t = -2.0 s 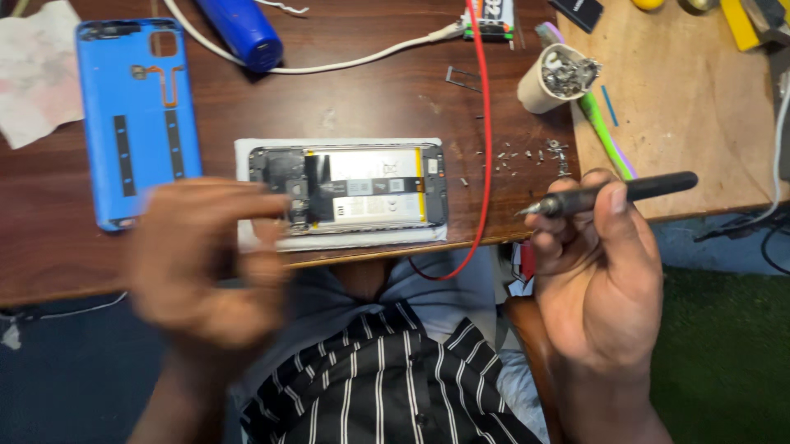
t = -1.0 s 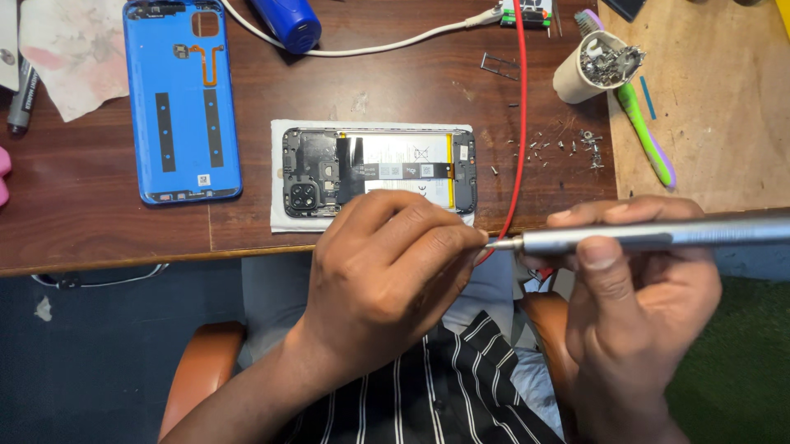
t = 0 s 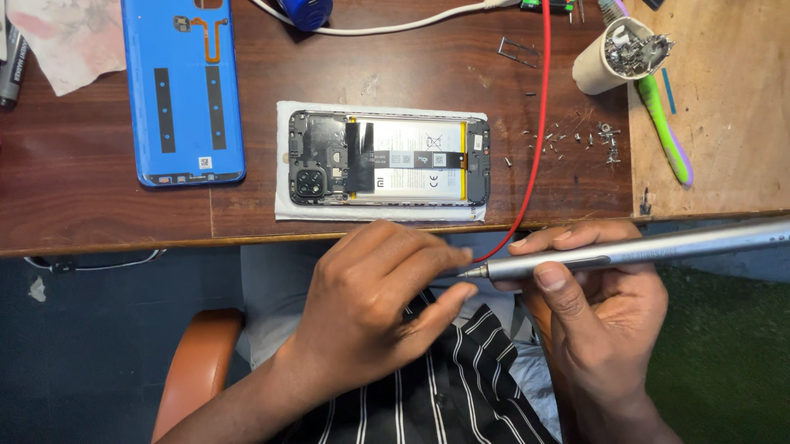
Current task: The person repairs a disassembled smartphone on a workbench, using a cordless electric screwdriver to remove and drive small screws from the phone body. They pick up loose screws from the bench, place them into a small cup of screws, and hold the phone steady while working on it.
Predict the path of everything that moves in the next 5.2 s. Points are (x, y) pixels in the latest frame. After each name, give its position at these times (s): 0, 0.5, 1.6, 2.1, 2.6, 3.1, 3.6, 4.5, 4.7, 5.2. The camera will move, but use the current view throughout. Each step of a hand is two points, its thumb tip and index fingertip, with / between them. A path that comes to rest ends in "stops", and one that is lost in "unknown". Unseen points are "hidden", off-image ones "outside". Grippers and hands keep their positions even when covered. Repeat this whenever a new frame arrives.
grey cordless electric screwdriver: (630, 252) (675, 207) (634, 112) (630, 104) (635, 105) (635, 109) (728, 107) outside (781, 115) (765, 119)
left hand: (466, 292)/(460, 253) (364, 218)/(313, 115) (358, 207)/(292, 83) (354, 207)/(291, 86) (356, 206)/(292, 88) (356, 206)/(293, 89) (356, 204)/(294, 78) (378, 198)/(324, 74) stops
right hand: (546, 269)/(564, 247) (589, 202)/(628, 192) (518, 155)/(535, 127) (515, 154)/(531, 123) (517, 156)/(532, 126) (512, 155)/(525, 128) (709, 118)/(744, 94) (773, 101)/outside (756, 96)/(772, 102) (742, 104)/(758, 110)

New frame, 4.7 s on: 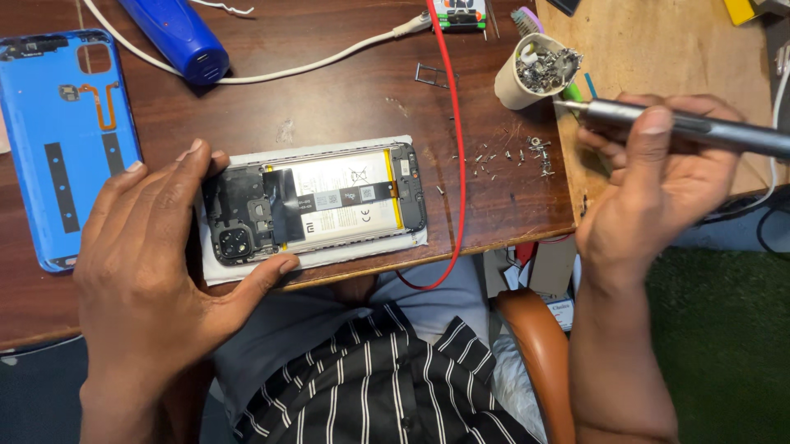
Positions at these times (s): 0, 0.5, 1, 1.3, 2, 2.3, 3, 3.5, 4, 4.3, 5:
grey cordless electric screwdriver: (685, 127) (672, 132) (668, 133) (675, 134) (639, 159) (636, 158) (599, 156) (546, 150) (621, 158) (643, 152) (640, 182)
left hand: (292, 256)/(200, 148) (291, 255)/(204, 150) (292, 254)/(206, 151) (292, 254)/(212, 150) (285, 252)/(212, 156) (281, 252)/(205, 154) (279, 274)/(177, 162) (256, 284)/(138, 166) (279, 266)/(175, 154) (284, 261)/(188, 150) (270, 263)/(229, 228)
right hand: (658, 112)/(677, 113) (647, 120)/(665, 121) (638, 125)/(660, 122) (642, 120)/(659, 120) (561, 148)/(589, 143) (561, 149)/(588, 144) (568, 149)/(594, 145) (566, 155)/(555, 146) (526, 154)/(549, 153) (533, 156)/(557, 153) (597, 189)/(601, 181)

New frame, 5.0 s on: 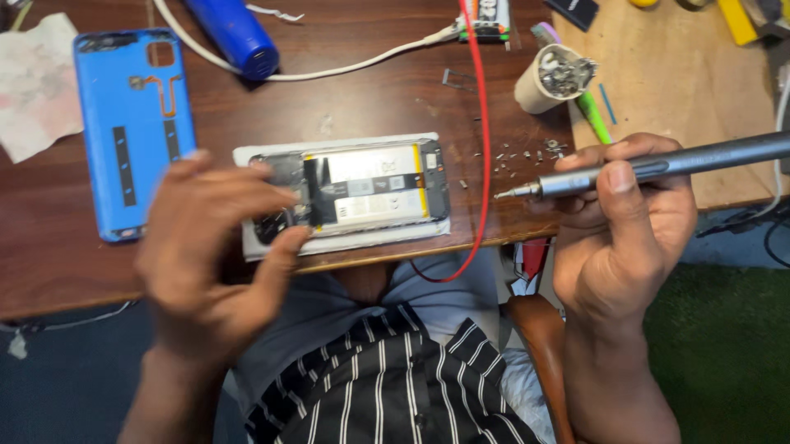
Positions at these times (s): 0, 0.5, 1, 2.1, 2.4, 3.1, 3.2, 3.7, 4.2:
grey cordless electric screwdriver: (654, 166) (540, 225) (693, 169) (787, 117) outside (695, 132) (689, 133) (682, 134) (749, 131)
left hand: (321, 228)/(293, 192) (422, 260)/(411, 237) (454, 222)/(456, 207) (524, 136)/(519, 139) (568, 133)/(577, 117) (463, 257)/(451, 215) (460, 262)/(452, 221) (471, 266)/(453, 226) (524, 182)/(537, 165)
right hand: (616, 173)/(619, 167) (543, 218)/(551, 211) (733, 159)/(709, 160) (728, 115)/(725, 119) (727, 114)/(724, 120) (712, 140)/(682, 139) (710, 139)/(680, 142) (704, 139)/(672, 144) (715, 124)/(719, 127)

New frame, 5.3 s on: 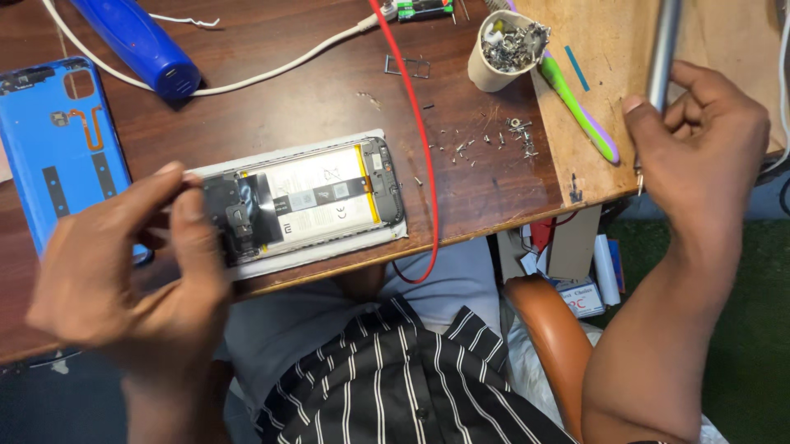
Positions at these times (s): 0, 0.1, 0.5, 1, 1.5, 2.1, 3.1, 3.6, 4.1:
grey cordless electric screwdriver: (660, 68) (633, 68) (612, 69) (586, 105) (525, 191) stops
left hand: (189, 208)/(182, 180) (182, 218)/(153, 192) (228, 231)/(176, 186) (209, 245)/(159, 200) (206, 250)/(162, 207) (202, 249)/(158, 211) (202, 253)/(157, 215) (205, 247)/(164, 212) (207, 245)/(165, 211)
right hand: (638, 103)/(660, 71) (624, 105)/(649, 74) (614, 94)/(644, 63) (478, 43)/(468, 12) outside (489, 63)/(467, 23) (482, 65)/(474, 30) (487, 75)/(481, 32) (483, 69)/(493, 28)

